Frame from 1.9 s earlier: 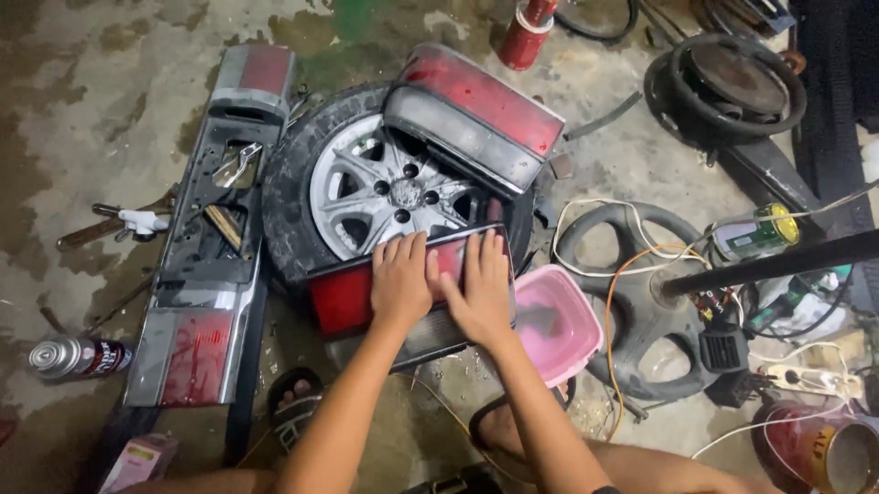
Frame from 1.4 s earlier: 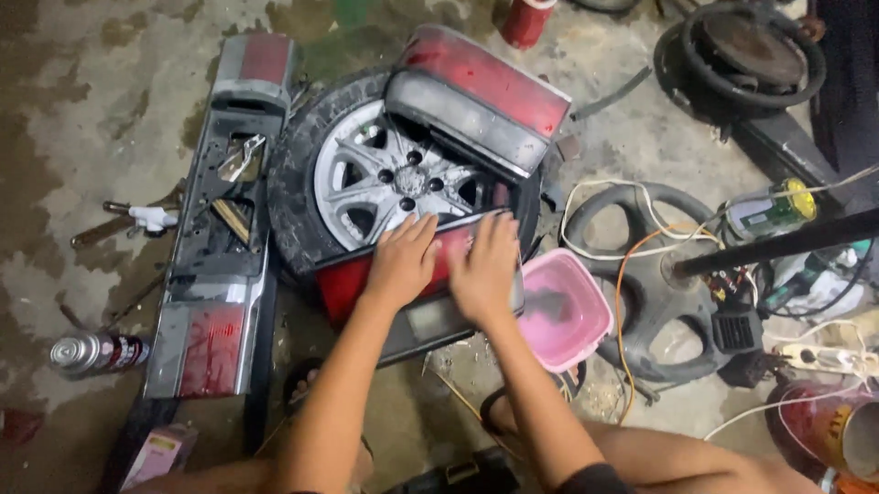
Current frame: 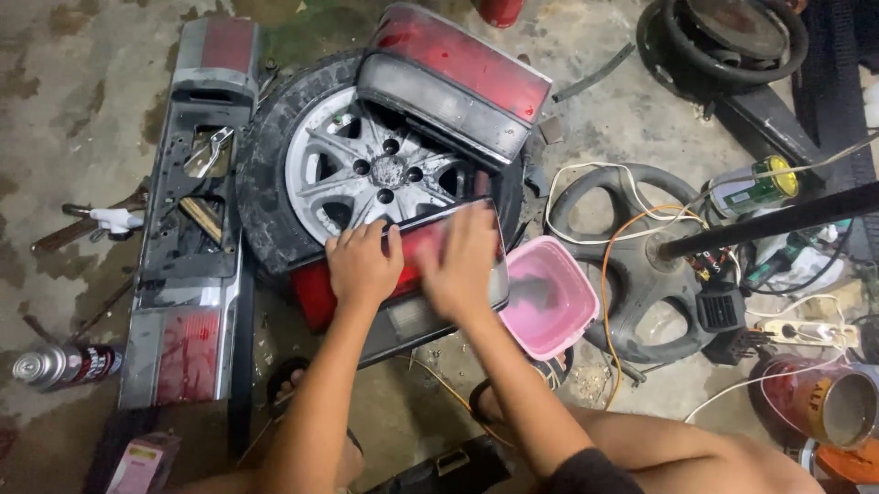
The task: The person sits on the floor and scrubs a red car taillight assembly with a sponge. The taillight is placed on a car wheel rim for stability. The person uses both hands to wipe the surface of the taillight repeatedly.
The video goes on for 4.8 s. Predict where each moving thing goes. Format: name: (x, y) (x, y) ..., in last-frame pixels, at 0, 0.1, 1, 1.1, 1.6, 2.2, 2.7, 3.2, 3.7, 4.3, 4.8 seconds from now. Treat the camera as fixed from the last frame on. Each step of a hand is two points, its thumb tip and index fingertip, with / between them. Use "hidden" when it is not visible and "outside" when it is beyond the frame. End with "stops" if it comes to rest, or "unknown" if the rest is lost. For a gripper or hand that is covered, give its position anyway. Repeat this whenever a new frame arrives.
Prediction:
left hand: (393, 227)/(383, 223) (392, 227)/(382, 224) (424, 251)/(409, 214) (426, 263)/(417, 215) (448, 265)/(426, 209) (420, 233)/(423, 208) (423, 234)/(418, 210) (423, 233)/(418, 210) (399, 247)/(384, 218) (306, 243)/(299, 227) (300, 244)/(294, 226)
right hand: (424, 239)/(459, 206) (408, 257)/(442, 213) (453, 218)/(484, 194) (445, 234)/(481, 198) (480, 205)/(493, 200) (472, 222)/(489, 204) (462, 219)/(481, 202) (464, 215)/(493, 203) (469, 232)/(497, 211) (445, 229)/(490, 204) (434, 230)/(462, 200)

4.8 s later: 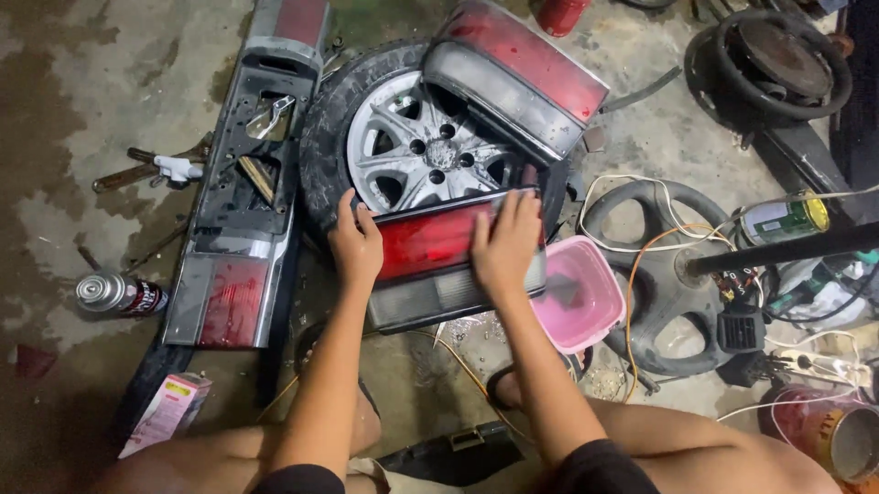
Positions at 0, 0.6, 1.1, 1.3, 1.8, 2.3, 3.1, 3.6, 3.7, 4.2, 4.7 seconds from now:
gray sanding pad: hidden (414, 255) (575, 239) (568, 289) (572, 288) (553, 269) (505, 221) hidden hidden hidden hidden
left hand: (358, 208)/(354, 190) (401, 216)/(390, 194) (462, 252)/(438, 206) (506, 281)/(509, 233) (446, 229)/(426, 192) (414, 225)/(402, 198) (354, 219)/(361, 202) (351, 221)/(357, 202) (349, 222)/(356, 204) (349, 220)/(357, 204) (361, 208)/(350, 199)
right hand: (482, 213)/(513, 187) (412, 283)/(420, 238) (550, 257)/(568, 240) (567, 294)/(569, 289) (575, 280)/(568, 288) (413, 278)/(426, 241) (480, 239)/(503, 206) (497, 241)/(521, 207) (456, 253)/(485, 213) (483, 241)/(512, 212) (417, 253)/(437, 220)

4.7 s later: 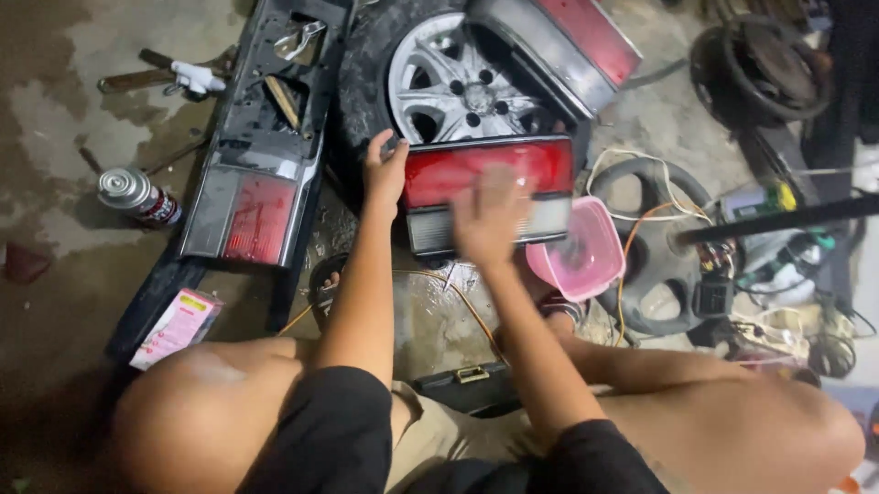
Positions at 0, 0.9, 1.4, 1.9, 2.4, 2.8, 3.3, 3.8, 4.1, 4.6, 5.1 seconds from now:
gray sanding pad: hidden hidden (520, 173) (518, 178) (523, 177) (519, 174) (515, 176) (459, 175) (520, 190) (525, 192) (530, 195)
left hand: (406, 139)/(391, 132) (407, 141)/(405, 139) (403, 141)/(394, 137) (477, 194)/(449, 156) (489, 202)/(455, 154) (501, 207)/(491, 163) (500, 214)/(503, 175) (484, 222)/(478, 174) (541, 236)/(542, 194) (558, 237)/(551, 188) (557, 231)/(557, 190)
right hand: (462, 186)/(486, 157) (485, 183)/(527, 159) (480, 191)/(515, 155) (475, 215)/(518, 159) (490, 218)/(518, 163) (498, 231)/(514, 165) (502, 232)/(508, 164) (564, 175)/(576, 151) (569, 177)/(578, 154) (567, 173)/(578, 154) (578, 171)/(580, 158)

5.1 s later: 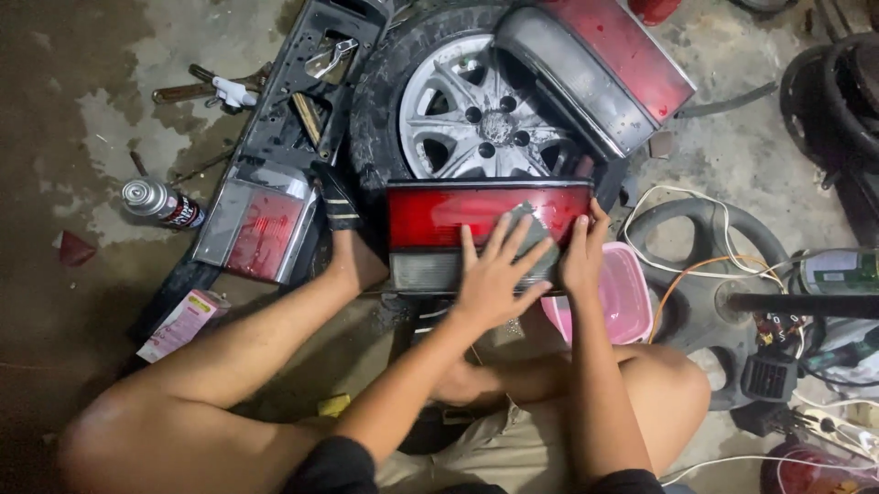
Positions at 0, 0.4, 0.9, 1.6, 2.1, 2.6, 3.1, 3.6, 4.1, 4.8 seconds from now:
gray sanding pad: (523, 242) (494, 225) (427, 231) (404, 222) (463, 222) hidden hidden hidden hidden hidden
left hand: (549, 283)/(553, 239) (527, 278)/(528, 229) (455, 269)/(448, 223) (445, 249)/(424, 202) (490, 253)/(486, 210) (560, 246)/(568, 208) (465, 235)/(466, 198) (458, 239)/(460, 202) (568, 239)/(580, 205) (566, 270)/(582, 232)
right hand: (586, 217)/(594, 201) (586, 214)/(593, 200) (583, 212)/(593, 202) (586, 209)/(593, 205) (582, 209)/(593, 205) (586, 209)/(594, 206) (581, 209)/(593, 207) (586, 210)/(591, 209) (590, 211)/(594, 209) (597, 219)/(597, 219)

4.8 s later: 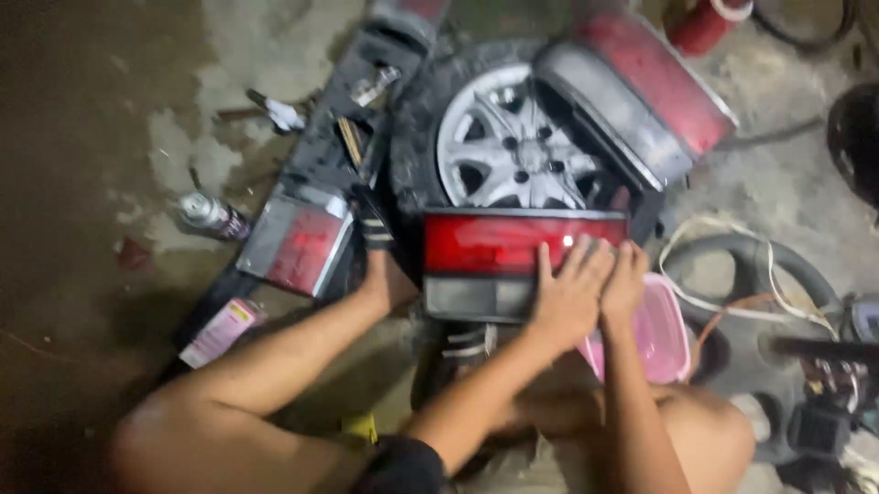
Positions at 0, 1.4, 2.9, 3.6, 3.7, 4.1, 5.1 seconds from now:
left hand: (595, 294)/(613, 257) (457, 259)/(456, 221) (465, 261)/(456, 219) (461, 263)/(450, 221) (526, 270)/(522, 221) (529, 265)/(528, 219) (529, 278)/(508, 223)
right hand: (629, 244)/(628, 243) (611, 241)/(615, 204) (622, 229)/(626, 208) (616, 224)/(625, 213) stops

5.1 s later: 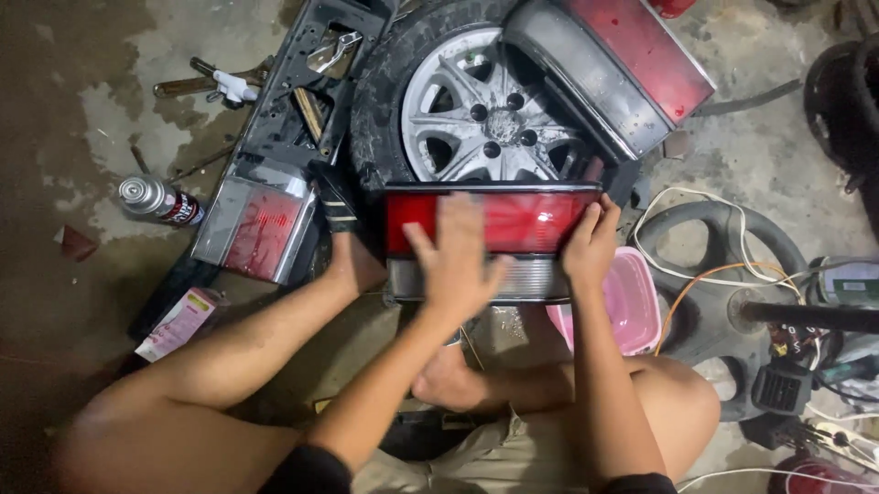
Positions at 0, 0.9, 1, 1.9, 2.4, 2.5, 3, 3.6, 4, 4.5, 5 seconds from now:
left hand: (503, 262)/(479, 206) (433, 255)/(409, 203) (453, 255)/(423, 200) (555, 267)/(536, 205) (512, 271)/(504, 205) (573, 287)/(570, 220) (450, 262)/(425, 202) (456, 264)/(420, 206) (533, 273)/(516, 212) (572, 286)/(550, 218) (484, 263)/(452, 200)

